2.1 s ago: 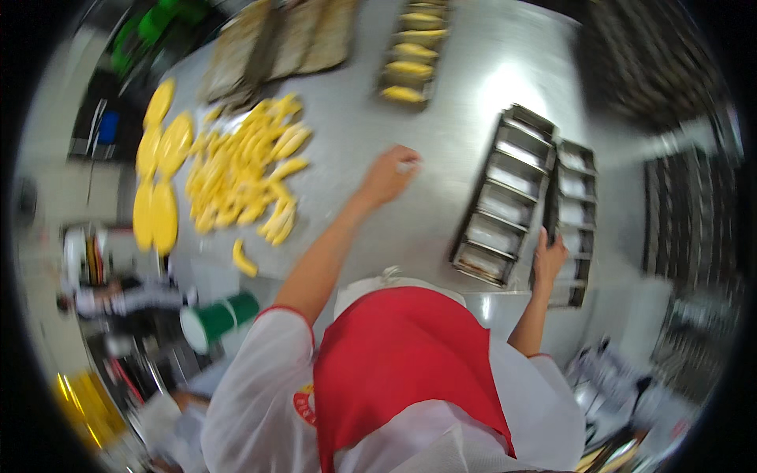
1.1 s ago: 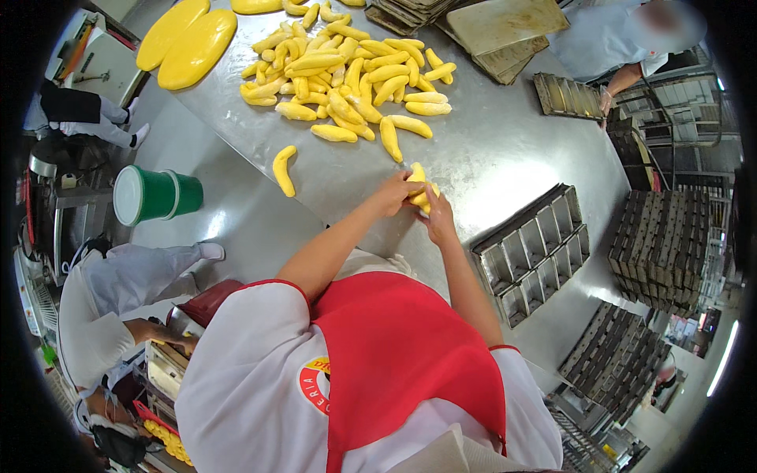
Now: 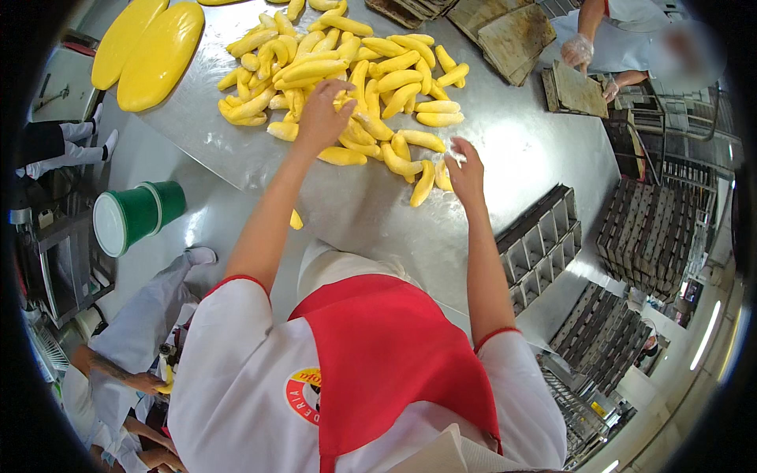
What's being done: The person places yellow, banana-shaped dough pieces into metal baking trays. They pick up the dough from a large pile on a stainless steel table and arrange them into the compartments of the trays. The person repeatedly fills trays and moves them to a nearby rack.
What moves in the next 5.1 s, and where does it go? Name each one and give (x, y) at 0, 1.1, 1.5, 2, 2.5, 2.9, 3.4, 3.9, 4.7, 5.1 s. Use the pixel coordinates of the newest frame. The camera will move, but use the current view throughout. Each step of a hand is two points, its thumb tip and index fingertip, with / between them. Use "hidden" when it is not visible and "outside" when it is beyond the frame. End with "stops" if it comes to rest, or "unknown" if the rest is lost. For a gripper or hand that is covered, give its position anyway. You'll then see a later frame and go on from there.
yellow banana-shaped dough piece: hidden hidden (406, 181) (475, 246) (546, 284) (523, 276) (496, 267) stops
yellow banana-shaped dough piece: hidden hidden hidden (407, 235) (409, 209) (518, 266) (515, 257) stops
yellow banana-shaped dough piece: hidden hidden hidden (386, 238) (394, 229) (525, 259) (567, 266) (530, 242) stops
yellow banana-shaped dough piece: hidden hidden (439, 154) (439, 154) (439, 154) (439, 154) (439, 154) (439, 154) (556, 242) (553, 241)
yellow banana-shaped dough piece: hidden hidden hidden hidden hidden hidden hidden hidden (452, 168) (620, 297)
left hand: (355, 105)/(353, 88) (362, 182)/(348, 167) (417, 161)/(414, 143) (376, 234)/(383, 211) (414, 233)/(411, 214) (540, 281)/(530, 267) (560, 289)/(559, 274) (390, 241)/(387, 235) (414, 156)/(402, 144) (572, 250)/(573, 234)
right hand: (447, 158)/(455, 141) (453, 170)/(466, 157) (419, 198)/(431, 187) (492, 245)/(492, 234) (544, 296)/(568, 287) (521, 284)/(525, 271) (563, 282)/(569, 271) (469, 215)/(472, 200) (560, 242)/(557, 229) (575, 248)/(574, 235)

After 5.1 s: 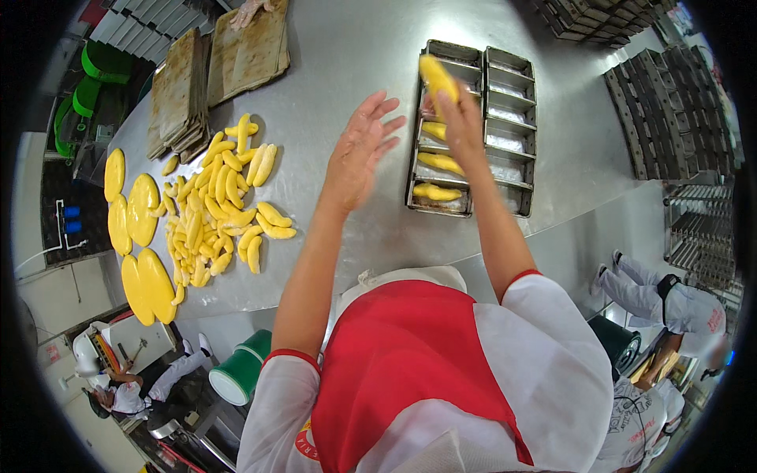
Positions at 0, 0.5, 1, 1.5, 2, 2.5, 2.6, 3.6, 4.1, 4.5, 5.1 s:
six-compartment metal baking tray: (446, 128) (446, 128) (446, 128) (446, 128) (429, 94) (369, 0) (369, 0) (369, 0) (369, 0) (369, 0) hidden
six-compartment metal baking tray: (510, 130) (510, 130) (510, 130) (510, 130) (510, 130) (502, 131) (503, 127) (457, 128) stops
yellow banana-shaped dough piece: (435, 111) (453, 107) (453, 107) (453, 107) (453, 107) (453, 107) (453, 107) hidden hidden hidden hidden
yellow banana-shaped dough piece: (438, 80) (426, 61) (426, 61) (426, 61) (426, 61) (426, 61) (426, 61) hidden hidden hidden hidden
yellow banana-shaped dough piece: (273, 215) (282, 217) (521, 23) (432, 38) (432, 38) (432, 38) (432, 38) hidden hidden hidden hidden
yellow banana-shaped dough piece: hidden hidden hidden hidden hidden hidden hidden (316, 188) (308, 195) (312, 195) (429, 145)
left hand: (377, 122)/(386, 98) (287, 222)/(284, 212) (356, 143)/(329, 75) (265, 215)/(247, 194) (292, 224)/(291, 210) (281, 267)/(276, 260) (255, 267)/(251, 264) (274, 218)/(268, 215) (294, 233)/(283, 217) (301, 279)/(291, 260) (323, 280)/(318, 265)
right hand: (439, 93)/(435, 80) (383, 159)/(385, 139) (511, 34)/(523, 12) (433, 171)/(431, 148) (409, 171)/(395, 161) (489, 153)/(509, 138) (466, 164)/(483, 146) (291, 225)/(294, 208) (317, 206)/(315, 200) (324, 194)/(317, 180) (422, 159)/(415, 136)

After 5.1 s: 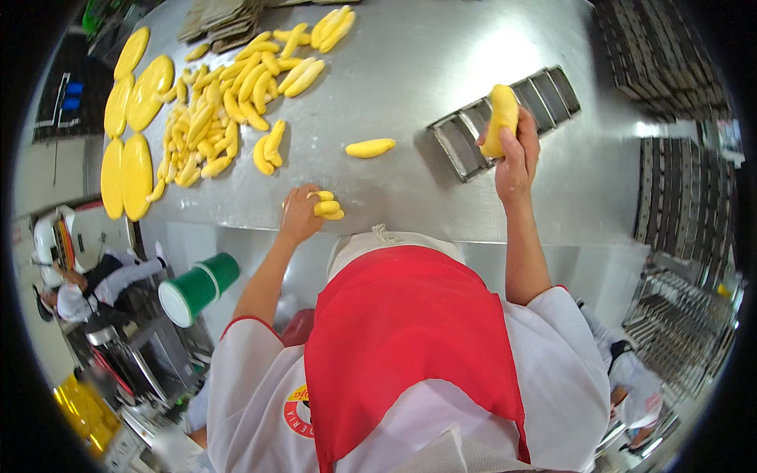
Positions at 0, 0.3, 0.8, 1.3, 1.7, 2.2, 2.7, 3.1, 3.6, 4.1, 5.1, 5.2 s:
six-compartment metal baking tray: (506, 122) (506, 122) (506, 122) (506, 122) (506, 122) (506, 122) (506, 122) (506, 122) (506, 122) (497, 119) outside outside
yellow banana-shaped dough piece: (500, 118) (456, 151) stops
yellow banana-shaped dough piece: (323, 196) (353, 167) (485, 116) (486, 132) stops
yellow banana-shaped dough piece: (328, 207) (354, 192) (427, 139) (515, 104) (509, 119) stops
yellow banana-shaped dough piece: (332, 215) (335, 162) (404, 127) (446, 122) (552, 89) (527, 111) stops
yellow banana-shaped dough piece: (370, 148) (370, 148) (370, 148) (370, 148) (366, 149) (362, 150) (440, 148) (597, 100) outside stops
yellow banana-shaped dough piece: hidden hidden hidden hidden hidden (364, 95) (374, 102) (397, 114) (583, 85) outside stops
left hand: (321, 214)/(322, 197) (353, 189)/(356, 168) (443, 158)/(441, 140) (478, 129)/(470, 109) (483, 98)/(477, 74) (323, 153)/(321, 144) (370, 107)/(375, 97) (411, 90)/(414, 99) (563, 82)/(556, 58) (430, 171)/(441, 158) (490, 124)/(495, 103) (493, 143)/(495, 125)
right hand: (499, 126)/(496, 104) (435, 177)/(448, 155) (490, 131)/(505, 120) (520, 118)/(537, 108) (547, 93)/(564, 85) (367, 157)/(365, 138) (434, 139)/(433, 132) (614, 106)/(618, 102) (628, 111)/(628, 100) (554, 177)/(566, 171) (630, 236)/(635, 232) (664, 229)/(672, 226)

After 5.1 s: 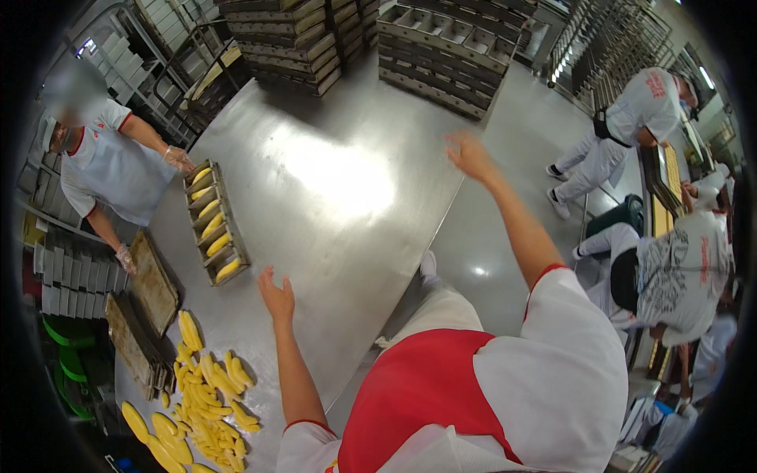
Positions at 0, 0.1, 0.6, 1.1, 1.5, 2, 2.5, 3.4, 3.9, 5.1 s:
five-compartment metal baking tray: (447, 32) (447, 32) (447, 34) (438, 58) (398, 80) (314, 253) (298, 275) (295, 280) stops
five-compartment metal baking tray: hidden hidden hidden hidden hidden (421, 96) (409, 99) (332, 224) stops
five-compartment metal baking tray: hidden hidden hidden hidden hidden hidden hidden (422, 105) (389, 169) (383, 153)
left hand: (286, 280)/(271, 268) (306, 279)/(293, 271) (328, 291)/(315, 286) (341, 237)/(331, 229) (346, 199)/(343, 193) (299, 260)/(286, 270) (306, 293)/(284, 295) (302, 293)/(279, 295) (366, 189)/(346, 181) (397, 173)/(383, 167)
right hand: (448, 150)/(448, 139) (459, 89)/(458, 75) (462, 63)/(467, 62) (442, 93)/(441, 90) (401, 87)/(404, 89) (356, 208)/(352, 199) (406, 113)/(409, 107) (418, 146)/(417, 140) (408, 140)/(405, 131) (452, 63)/(444, 53)

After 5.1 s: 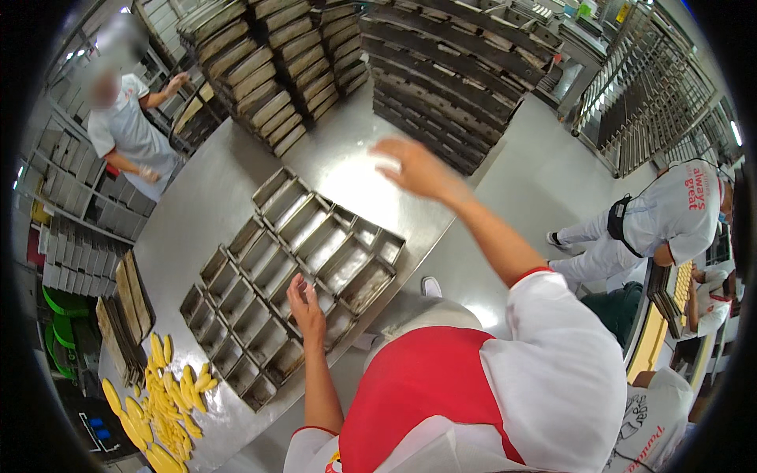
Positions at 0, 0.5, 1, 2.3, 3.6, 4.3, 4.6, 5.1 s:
five-compartment metal baking tray: hidden (461, 11) (410, 65) (410, 170) (363, 195) (360, 189) stops
five-compartment metal baking tray: hidden hidden (496, 24) (430, 78) (397, 157) (389, 156) stops
left hand: (310, 287)/(300, 276) (383, 142)/(377, 135) (380, 30)/(383, 36) (369, 207)/(362, 198) (415, 237)/(400, 216) (344, 403)/(332, 400) (325, 453)/(315, 450) (241, 415)/(236, 410)
right hand: (382, 170)/(376, 151) (471, 31)/(470, 24) (434, 61)/(431, 59) (437, 37)/(434, 46) (452, 193)/(452, 169) (317, 311)/(303, 299) (282, 310)/(279, 282) (266, 314)/(266, 287)

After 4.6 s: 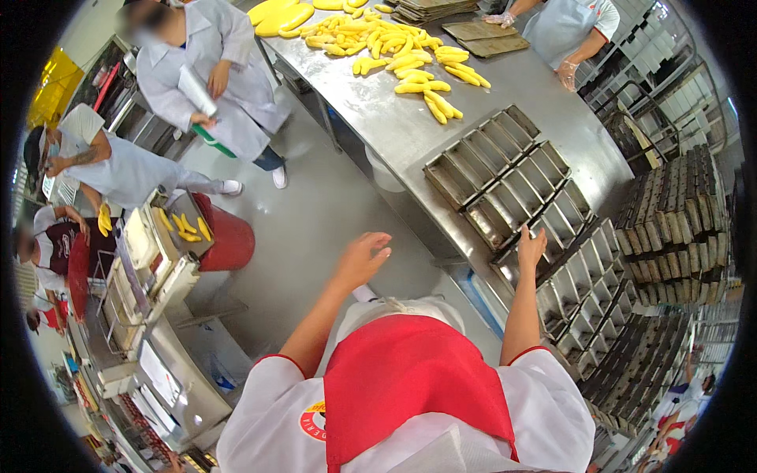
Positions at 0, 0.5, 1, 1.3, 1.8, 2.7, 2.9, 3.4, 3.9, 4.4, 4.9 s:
five-compartment metal baking tray: (517, 195) (516, 192) (508, 187) (508, 172) (512, 180) stops
yellow banana-shaped dough piece: hidden hidden (372, 65) (383, 78) (378, 74) (381, 102) (379, 92) (475, 110) (429, 151) stops
yellow banana-shaped dough piece: hidden hidden (358, 65) (378, 72) (379, 60) (353, 84) (348, 89) (356, 78) (399, 110) (487, 100) (443, 121)
left hand: (391, 252)/(390, 238) (436, 157)/(437, 150) (370, 77)/(363, 73) (382, 80)/(375, 77) (377, 67)/(385, 71) (354, 84)/(361, 75) (344, 93)/(349, 86) (358, 76)/(361, 80) (386, 100)/(398, 106) (338, 90)/(345, 101) (336, 80)/(341, 89)
right hand: (523, 228)/(544, 230) (513, 206)/(537, 213) (517, 201)/(538, 207) (512, 177)/(531, 183) (395, 67)/(396, 69) (353, 95)/(364, 92) (372, 97)/(380, 98) (471, 103)/(483, 108) (398, 118)/(413, 120) (482, 113)/(500, 107) (409, 87)/(416, 83)

